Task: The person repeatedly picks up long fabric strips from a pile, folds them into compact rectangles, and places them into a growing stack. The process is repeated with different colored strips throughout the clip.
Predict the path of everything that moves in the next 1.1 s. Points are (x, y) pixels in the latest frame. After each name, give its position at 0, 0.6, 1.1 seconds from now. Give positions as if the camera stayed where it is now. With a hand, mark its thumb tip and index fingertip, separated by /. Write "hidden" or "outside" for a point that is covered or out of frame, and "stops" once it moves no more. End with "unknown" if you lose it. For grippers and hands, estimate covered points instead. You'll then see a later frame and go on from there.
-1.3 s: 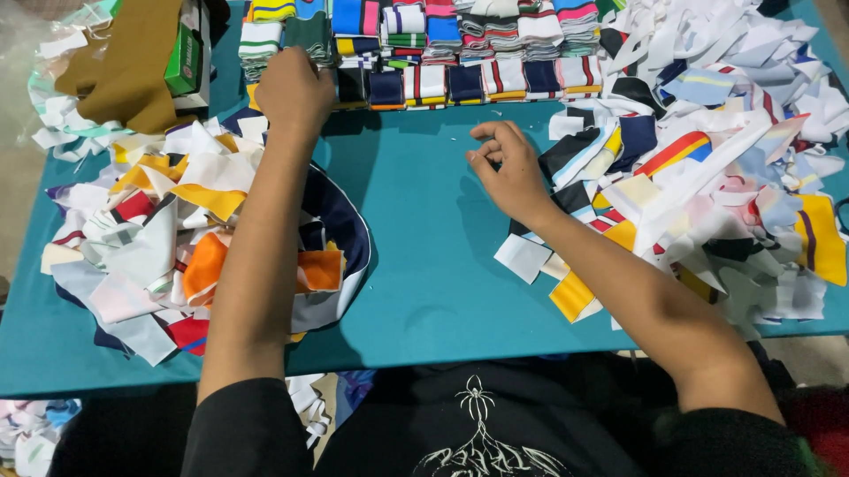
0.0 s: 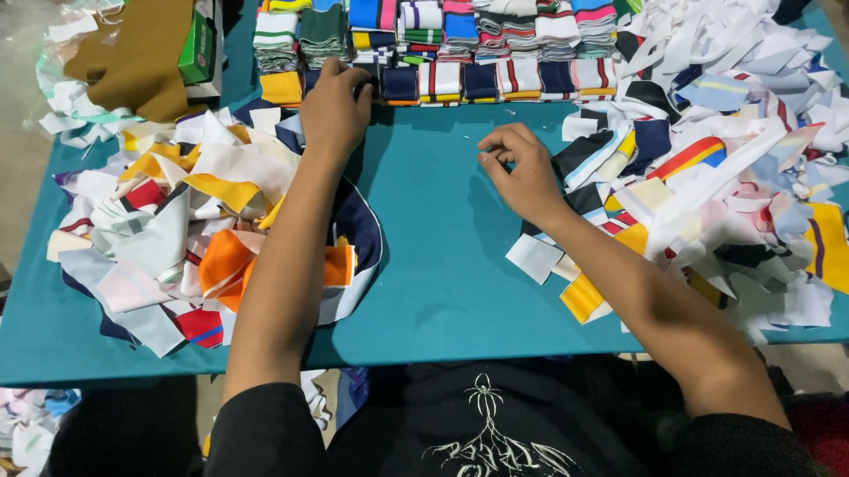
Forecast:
black fabric strip with light blue and white edge: (584, 156) (587, 154) (558, 162)
left hand: (373, 85)/(368, 75) (561, 155)/(570, 158) (543, 131)/(551, 134)
right hand: (482, 154)/(478, 148) (464, 185)/(472, 181) (457, 188)/(461, 177)

